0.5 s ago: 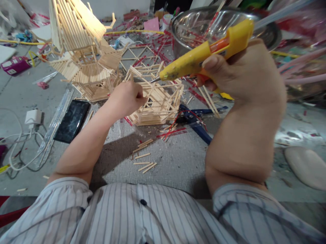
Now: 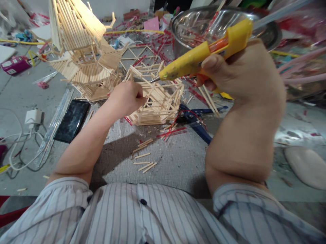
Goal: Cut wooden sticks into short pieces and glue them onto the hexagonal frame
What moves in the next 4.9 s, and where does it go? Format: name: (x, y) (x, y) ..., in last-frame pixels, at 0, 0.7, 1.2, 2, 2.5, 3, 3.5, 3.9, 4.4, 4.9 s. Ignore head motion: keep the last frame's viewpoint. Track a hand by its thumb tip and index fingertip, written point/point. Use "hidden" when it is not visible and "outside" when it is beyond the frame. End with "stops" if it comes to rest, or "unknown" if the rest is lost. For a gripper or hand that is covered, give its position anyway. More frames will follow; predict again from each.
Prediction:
yellow hot glue gun: (208, 55) (208, 55) (212, 51) (213, 51) (212, 53) (211, 54) (212, 55) (214, 53) (207, 57) (177, 81)
left hand: (143, 100)/(138, 104) (143, 100)/(138, 105) (138, 97)/(135, 104) (141, 95)/(136, 104) (136, 102)/(137, 104) (135, 103)/(136, 105) (130, 94)/(131, 98) (138, 139)/(134, 142) (142, 144)/(142, 147) (139, 146)/(143, 149)
right hand: (204, 59)/(199, 69) (203, 59)/(196, 71) (209, 52)/(198, 65) (208, 52)/(200, 65) (210, 55)/(201, 63) (208, 58)/(200, 65) (210, 58)/(203, 64) (209, 57)/(204, 63) (200, 61)/(198, 75) (161, 89)/(181, 96)

